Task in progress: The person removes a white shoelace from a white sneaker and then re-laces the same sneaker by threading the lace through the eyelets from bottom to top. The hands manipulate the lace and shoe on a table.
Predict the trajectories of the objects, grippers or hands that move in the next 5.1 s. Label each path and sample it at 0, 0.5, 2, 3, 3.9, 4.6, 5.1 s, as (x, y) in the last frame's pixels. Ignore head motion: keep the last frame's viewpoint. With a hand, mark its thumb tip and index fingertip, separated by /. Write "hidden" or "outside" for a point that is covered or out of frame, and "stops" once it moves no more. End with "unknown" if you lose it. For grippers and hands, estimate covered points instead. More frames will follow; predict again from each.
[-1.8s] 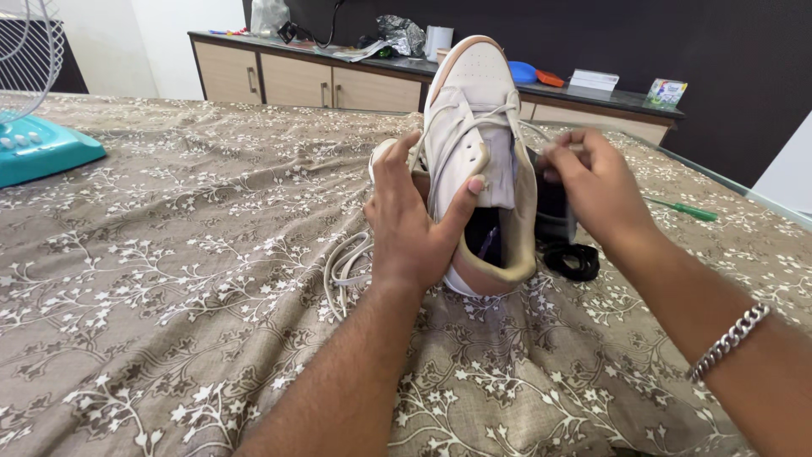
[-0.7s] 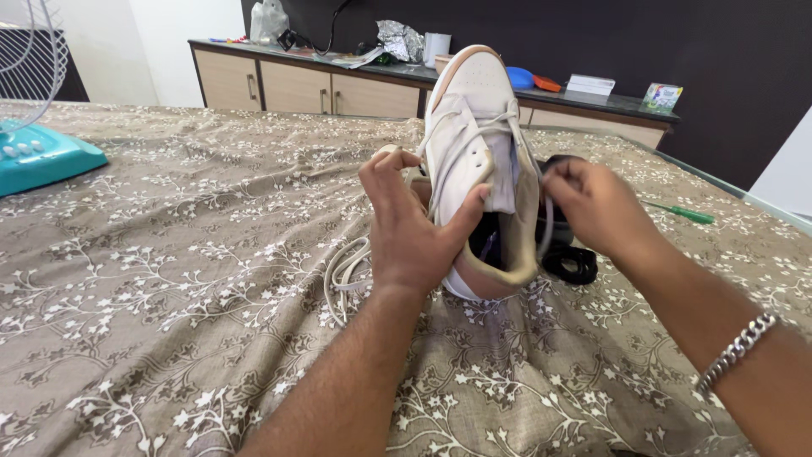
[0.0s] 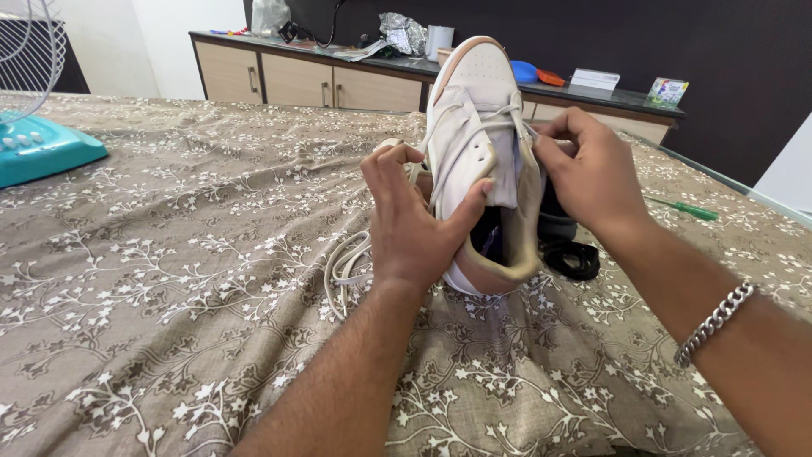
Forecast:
white shoelace: (510, 121) (510, 126) (513, 132) (514, 131) (514, 130) (613, 96) (608, 118)
left hand: (485, 183)/(415, 156) (482, 184)/(417, 155) (476, 183)/(432, 155) (476, 183)/(435, 158) (471, 182)/(452, 154) (680, 90)/(664, 121) (461, 145)/(481, 166)
right hand: (539, 141)/(545, 142) (541, 146)/(538, 133) (537, 178)/(539, 183) (538, 181)/(543, 181) (540, 179)/(539, 186) outside (703, 93)/(696, 84)

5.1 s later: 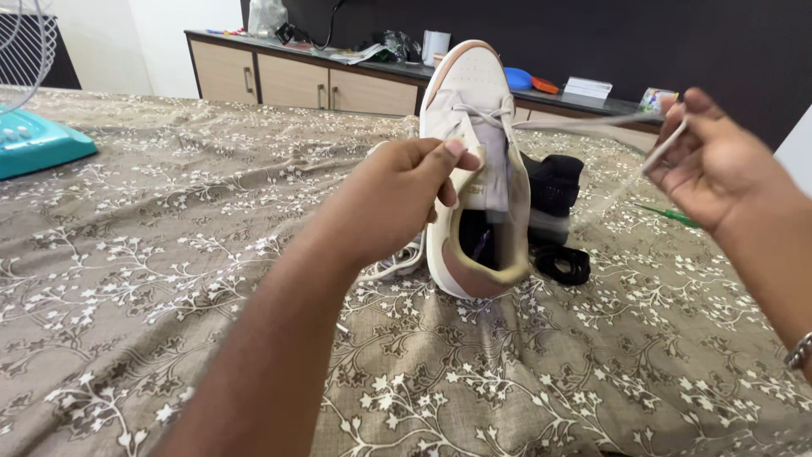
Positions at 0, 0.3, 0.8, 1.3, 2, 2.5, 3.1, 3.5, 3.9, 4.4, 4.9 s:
white shoelace: (603, 127) (597, 143) (607, 123) (570, 166) (549, 173) (526, 151) (506, 154) (506, 155) (504, 156) (497, 155) (456, 143)
left hand: (458, 150)/(478, 171) (548, 179)/(517, 144) (586, 151)/(573, 164) (503, 174)/(517, 163) (508, 159)/(461, 102) (480, 152)/(438, 98) (450, 142)/(413, 117) (452, 141)/(414, 118) (456, 142)/(414, 119) (450, 140)/(419, 118) (416, 157)/(390, 159)
right hand: (695, 105)/(689, 97) (649, 111)/(639, 100) (699, 37)/(687, 32) (636, 153)/(649, 153) (573, 116)/(545, 115) (496, 111)/(484, 119) (484, 139)/(482, 141) (483, 142)/(478, 142) (478, 143)/(474, 146) (481, 136)/(479, 128) (461, 173)/(467, 148)

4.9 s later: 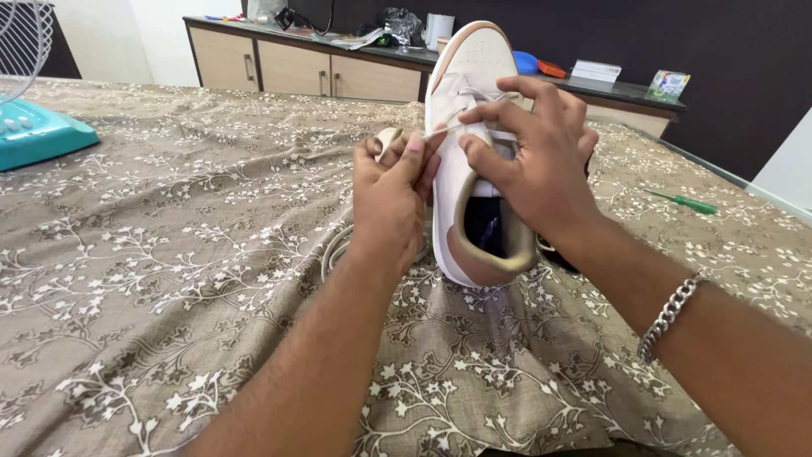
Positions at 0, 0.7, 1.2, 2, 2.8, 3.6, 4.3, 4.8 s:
white shoelace: (457, 123) (455, 153) (455, 139) (430, 145) (434, 152) (434, 167) (429, 182) (422, 198)
left hand: (416, 139)/(388, 141) (425, 176)/(438, 157) (456, 160)/(452, 164) (389, 141)/(393, 141) (428, 149)/(431, 163) (445, 170)/(446, 179) (425, 160)/(438, 172) (441, 179)/(444, 197)
right hand: (462, 153)/(469, 127) (476, 148)/(474, 130) (480, 141)/(474, 127) (481, 148)/(480, 123) stops

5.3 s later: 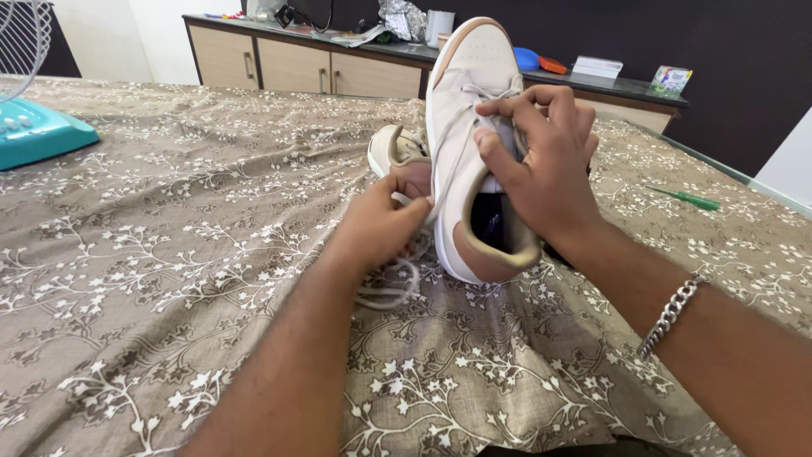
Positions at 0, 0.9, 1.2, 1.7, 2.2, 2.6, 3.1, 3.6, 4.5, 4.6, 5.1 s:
white shoelace: (425, 203) (332, 104) (299, 115) (434, 93) (461, 140) (525, 125) (531, 116) (511, 122) (528, 115) (527, 114) (515, 118)
left hand: (423, 201)/(414, 197) (194, 78)/(225, 116) outside outside (341, 121)/(320, 158) (549, 140)/(530, 91) (532, 122)/(529, 96) (503, 120)/(503, 112) (503, 116)/(498, 87) (505, 117)/(502, 88) (511, 159)/(489, 77)
right hand: (478, 142)/(482, 117) (446, 177)/(456, 166) (415, 166)/(428, 132) (516, 139)/(456, 150) (592, 114)/(573, 130) (563, 109)/(549, 120) (563, 107)/(568, 99) (521, 144)/(530, 121) (546, 119)/(543, 106) (546, 110)/(534, 104) (565, 112)/(549, 120)

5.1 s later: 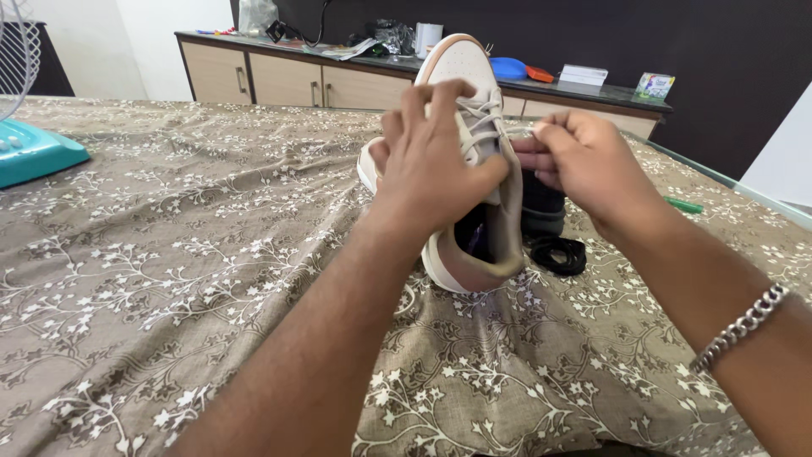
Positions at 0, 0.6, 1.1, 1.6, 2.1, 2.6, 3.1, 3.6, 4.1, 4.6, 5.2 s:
white shoelace: (495, 131) (479, 132) (477, 130) (479, 133) (478, 132) (478, 132) (479, 132) (484, 130) (482, 128) (491, 134) (491, 133)
left hand: (491, 171)/(467, 93) (463, 191)/(417, 112) (461, 210)/(403, 132) (458, 213)/(414, 140) (456, 211)/(411, 144) (455, 211)/(415, 147) (454, 212)/(416, 147) stops
right hand: (541, 124)/(528, 132) (512, 136)/(508, 132) (533, 139)/(520, 140) (531, 149)/(518, 149) (515, 141)/(513, 136) (522, 170)/(523, 166) (518, 147)/(514, 144) (533, 151)/(527, 144) (519, 147)/(519, 146) (531, 175)/(526, 173) (527, 154)/(522, 158)

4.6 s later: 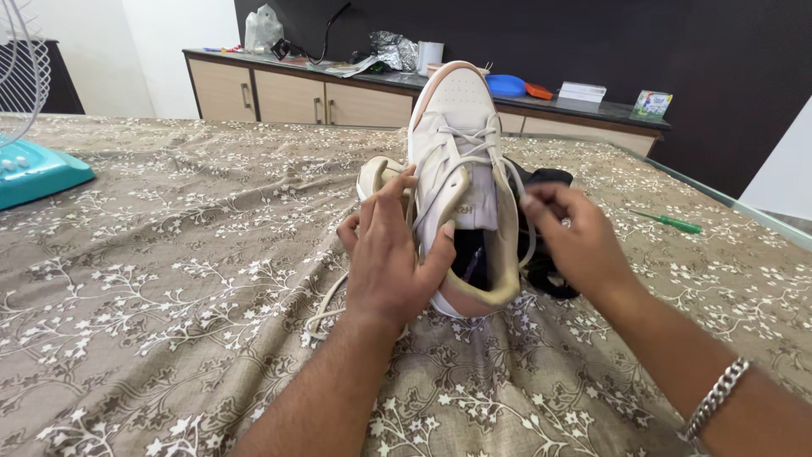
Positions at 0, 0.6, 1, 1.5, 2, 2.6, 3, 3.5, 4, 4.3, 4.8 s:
white shoelace: (487, 161) (487, 161) (488, 162) (493, 169) (497, 170) (500, 176) (503, 176) (502, 174) (501, 175) (498, 168) (505, 187)
right hand: (527, 203)/(522, 199) (522, 183)/(518, 185) (516, 175)/(514, 178) (532, 236)/(533, 234) (518, 165)/(511, 157) (530, 223)/(529, 216) (524, 172)/(522, 161) (518, 188)/(523, 181) (523, 190)/(522, 187) (513, 175)/(514, 175) (525, 217)/(525, 217)

